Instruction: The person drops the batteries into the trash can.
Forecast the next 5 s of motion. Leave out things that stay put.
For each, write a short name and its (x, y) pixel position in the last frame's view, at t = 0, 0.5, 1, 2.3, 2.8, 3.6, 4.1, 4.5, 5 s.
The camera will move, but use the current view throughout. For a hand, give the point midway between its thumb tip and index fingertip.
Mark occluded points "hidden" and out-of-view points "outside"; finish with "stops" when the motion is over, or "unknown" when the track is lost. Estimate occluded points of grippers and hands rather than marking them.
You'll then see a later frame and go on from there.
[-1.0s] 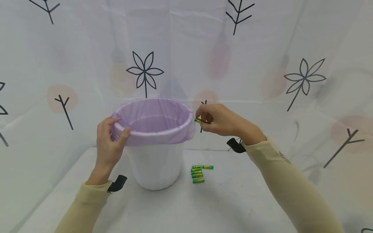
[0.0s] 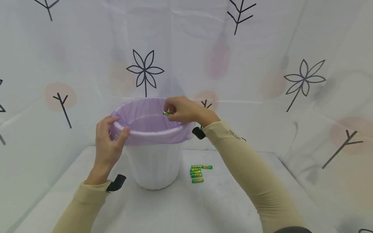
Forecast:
right hand: (174, 115) (169, 116) (167, 118) (182, 112) (207, 124) (207, 158) (209, 166) stops

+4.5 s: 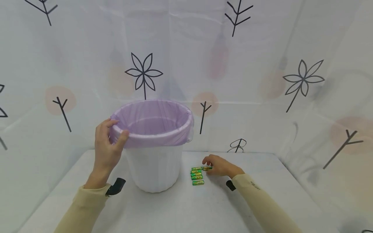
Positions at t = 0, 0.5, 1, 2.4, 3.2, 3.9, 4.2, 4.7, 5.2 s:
green and yellow battery: (207, 168) (206, 168) (206, 171) (208, 160) (206, 137) (177, 116) (166, 116) (159, 117) (158, 119)
right hand: (210, 170) (210, 171) (210, 172) (213, 163) (212, 141) (184, 119) (173, 118) (166, 119) (165, 122)

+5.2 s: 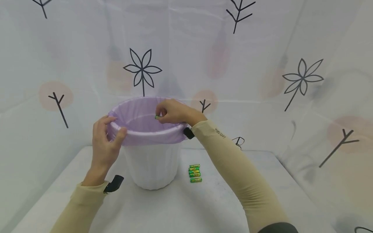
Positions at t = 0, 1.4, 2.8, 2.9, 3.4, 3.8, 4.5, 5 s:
right hand: (164, 120) (193, 117) (203, 173) (202, 176) (200, 182) stops

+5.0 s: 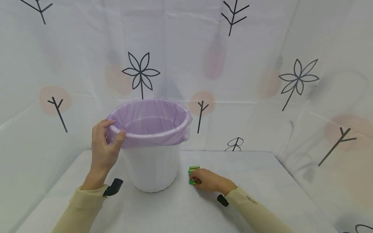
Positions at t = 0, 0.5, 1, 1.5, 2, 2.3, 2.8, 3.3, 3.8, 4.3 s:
green and yellow battery: (195, 183) (196, 178) (203, 167) (203, 153) (197, 132) (187, 123) (171, 115) (160, 116) (155, 118) (155, 118)
right hand: (198, 185) (201, 180) (208, 170) (209, 155) (202, 134) (193, 124) (177, 116) (166, 118) (161, 120) (161, 120)

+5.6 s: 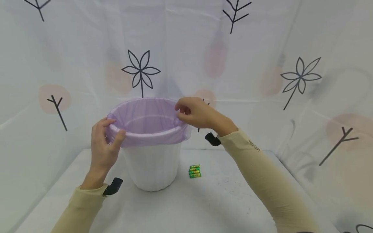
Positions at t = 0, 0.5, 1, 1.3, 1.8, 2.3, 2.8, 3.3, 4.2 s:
right hand: (183, 114) (204, 128) (204, 149) (201, 160) (199, 171) (198, 177) (199, 179) (197, 181) (200, 177)

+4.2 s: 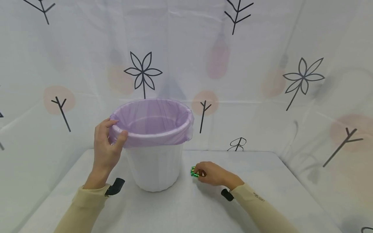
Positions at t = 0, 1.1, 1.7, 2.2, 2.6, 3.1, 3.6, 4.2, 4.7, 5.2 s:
green and yellow battery: (198, 175) (207, 153) (205, 134) (189, 120) (176, 115) (166, 116) (157, 119) hidden hidden hidden
right hand: (202, 177) (212, 156) (210, 136) (195, 122) (182, 117) (172, 117) (163, 120) (162, 118) (175, 112) (196, 118)

